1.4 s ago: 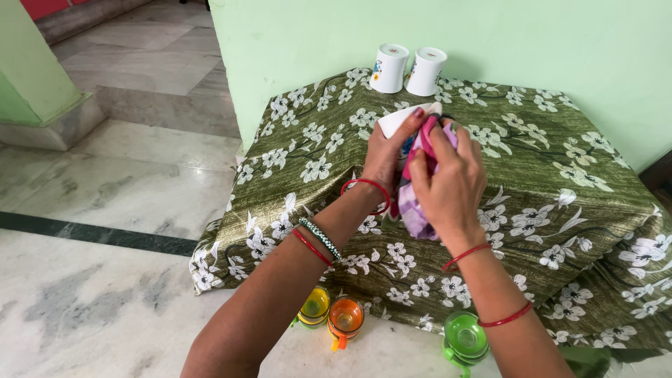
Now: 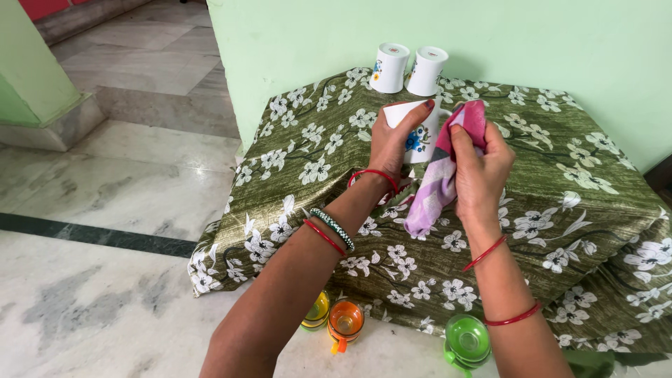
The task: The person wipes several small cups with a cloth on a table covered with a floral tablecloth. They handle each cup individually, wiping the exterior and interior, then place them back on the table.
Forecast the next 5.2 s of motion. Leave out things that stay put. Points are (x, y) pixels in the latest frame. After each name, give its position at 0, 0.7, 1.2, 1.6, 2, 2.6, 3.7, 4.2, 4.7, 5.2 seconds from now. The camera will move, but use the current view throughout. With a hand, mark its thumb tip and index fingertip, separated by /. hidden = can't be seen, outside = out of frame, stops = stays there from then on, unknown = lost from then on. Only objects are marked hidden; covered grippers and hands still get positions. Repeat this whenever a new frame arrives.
pink and purple cloth: (443, 170) (446, 168) (442, 165) (439, 166) (447, 174) (431, 165) (424, 171) (419, 186) (426, 180) (420, 189)
left hand: (426, 108)/(413, 107) (422, 109)/(415, 109) (434, 118)/(421, 113) (429, 113)/(419, 112) (443, 128)/(420, 115) (414, 99)/(411, 114) (413, 96)/(410, 114) (404, 92)/(402, 114) (407, 95)/(405, 114) (394, 95)/(403, 111)
right hand: (457, 127)/(455, 126) (467, 133)/(482, 111) (452, 126)/(460, 111) (456, 129)/(466, 118) (454, 135)/(459, 121) (441, 136)/(454, 118) (432, 144)/(434, 120) (425, 160)/(424, 138) (434, 136)/(435, 114) (426, 153)/(423, 137)

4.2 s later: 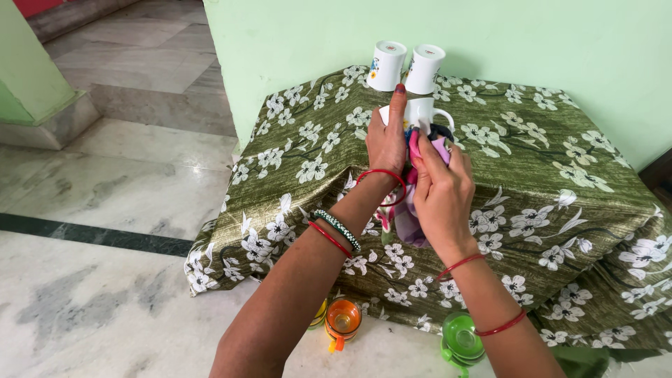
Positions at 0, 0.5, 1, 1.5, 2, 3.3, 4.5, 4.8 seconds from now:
white mug with blue flowers: (413, 122) (413, 129) (409, 127) (404, 125) (414, 126) (424, 134) stops
pink and purple cloth: (415, 186) (422, 180) (416, 189) (416, 198) (432, 192) (442, 182) (461, 180) (442, 177)
left hand: (400, 92)/(399, 114) (403, 94)/(401, 113) (390, 95)/(399, 110) (374, 95)/(400, 105) (382, 95)/(410, 105) (428, 129)/(422, 111) (418, 127)/(422, 119) (425, 125)/(419, 113)
right hand: (421, 159)/(420, 138) (430, 136)/(431, 113) (422, 152)/(419, 136) (432, 166)/(434, 150) (446, 154)/(449, 135) (449, 138)/(450, 110) (465, 127)/(457, 113) (450, 134)/(446, 120)

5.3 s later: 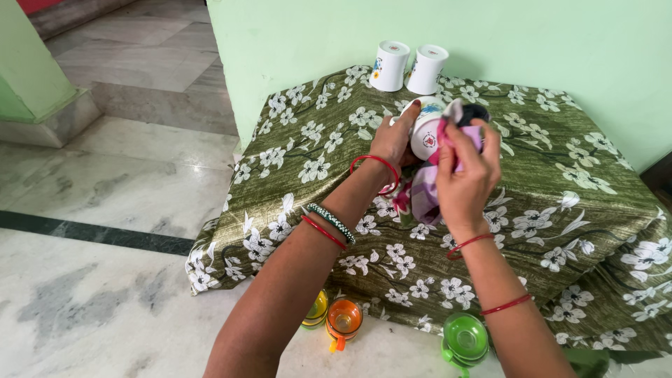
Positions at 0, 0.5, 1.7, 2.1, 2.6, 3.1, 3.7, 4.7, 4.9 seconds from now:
pink and purple cloth: (433, 171) (419, 186) (426, 189) (445, 182) (432, 183) (437, 190) (434, 176) (429, 185) (436, 179)
right hand: (442, 136)/(447, 126) (431, 169)/(423, 152) (436, 169)/(423, 155) (455, 160)/(446, 141) (438, 162)/(426, 146) (450, 169)/(439, 147) (443, 162)/(431, 139) (438, 169)/(427, 143) (445, 157)/(439, 131)

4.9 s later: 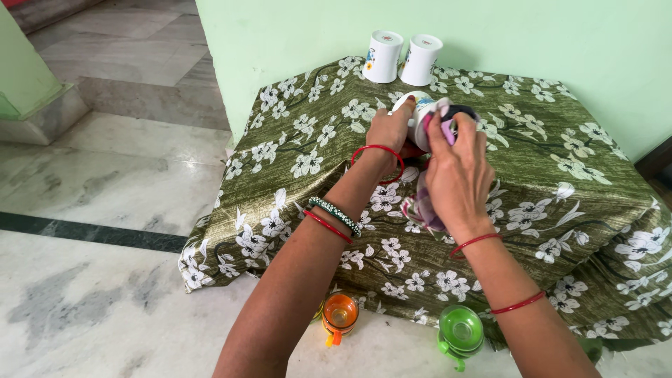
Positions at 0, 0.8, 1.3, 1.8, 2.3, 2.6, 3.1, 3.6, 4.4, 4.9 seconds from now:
white mug with blue flowers: (421, 116) (421, 116) (438, 131) (447, 130) (462, 117) (467, 117) (478, 113) (466, 113) (479, 93) (487, 69)
pink and purple cloth: (430, 171) (445, 176) (458, 179) (478, 183) (498, 190) (497, 193) (484, 181) (480, 186) (510, 164) (516, 129)
left hand: (410, 100)/(398, 113) (418, 109)/(397, 112) (430, 130)/(428, 114) (434, 132)/(427, 120) (447, 142)/(441, 79) (442, 150)/(453, 95) (441, 127)/(441, 113) (456, 113)/(452, 112) (460, 100)/(448, 68) (470, 72)/(467, 48)
right hand: (440, 149)/(434, 122) (461, 144)/(461, 130) (464, 133)/(469, 107) (492, 129)/(488, 107) (493, 134)/(486, 110) (501, 133)/(493, 112) (486, 129)/(506, 105) (479, 142)/(495, 106) (516, 115)/(509, 82) (501, 98)/(507, 58)

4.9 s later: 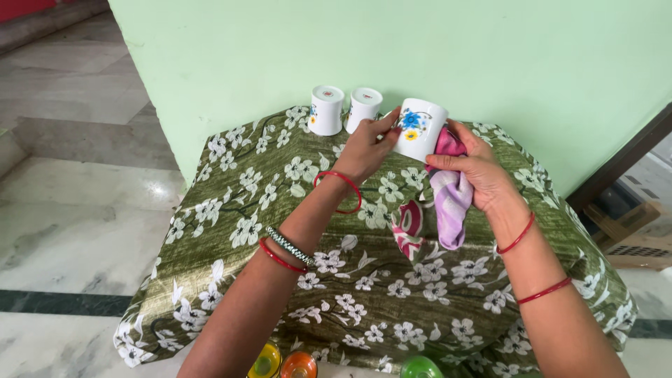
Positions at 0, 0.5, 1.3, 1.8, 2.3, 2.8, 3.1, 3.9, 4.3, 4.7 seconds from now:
white mug with blue flowers: (419, 129) (420, 111) (408, 109) (403, 107) (403, 105) (400, 116) stops
pink and purple cloth: (448, 189) (455, 156) (434, 159) (427, 168) (423, 170) (429, 191) (435, 219) (413, 328) (425, 361) (428, 352)
left hand: (402, 133)/(399, 109) (417, 138)/(403, 104) (406, 125)/(390, 94) (402, 128)/(389, 106) (403, 134)/(390, 115) (407, 160)/(401, 161) (400, 189)/(397, 183) (403, 303)/(421, 266) (384, 363)/(388, 343) outside/(387, 377)
right hand: (430, 162)/(435, 120) (436, 126)/(438, 102) (419, 131)/(417, 110) (412, 139)/(408, 122) (406, 144)/(406, 129) (412, 166)/(407, 154) (411, 199)/(404, 182) (414, 305)/(421, 281) (433, 348)/(434, 321) (434, 345)/(444, 324)

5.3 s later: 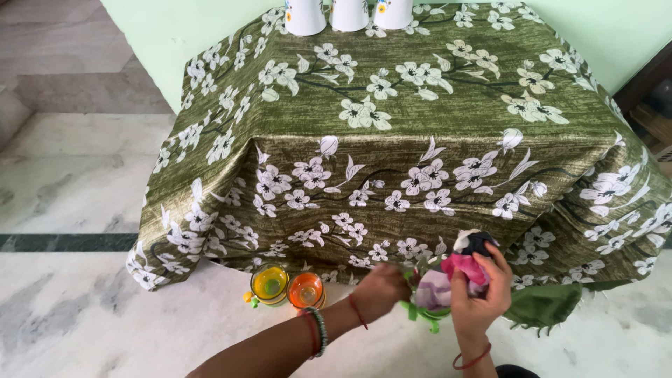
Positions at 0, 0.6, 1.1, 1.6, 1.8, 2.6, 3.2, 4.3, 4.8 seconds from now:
pink and purple cloth: (454, 274) (360, 262) (356, 283) (381, 283) (394, 279) (377, 279) (339, 282) (371, 283) (359, 281)
green and clear cup: (422, 299) (332, 298) (299, 324) (313, 321) (317, 326) (301, 325) (297, 319) (300, 328) (294, 282)
left hand: (402, 296)/(406, 296) (316, 223)/(330, 254) (303, 226)/(316, 262) (298, 231)/(319, 262) (337, 251)/(348, 257) (315, 236)/(345, 261) (309, 229)/(330, 256) (348, 260)/(347, 251) (304, 227)/(318, 222)
right hand: (460, 268)/(477, 256) (367, 278)/(359, 258) (352, 259)/(347, 241) (374, 241)/(368, 226) (389, 231)/(383, 218) (371, 237)/(368, 224) (330, 265)/(324, 249) (363, 247)/(359, 230) (354, 246)/(351, 232)

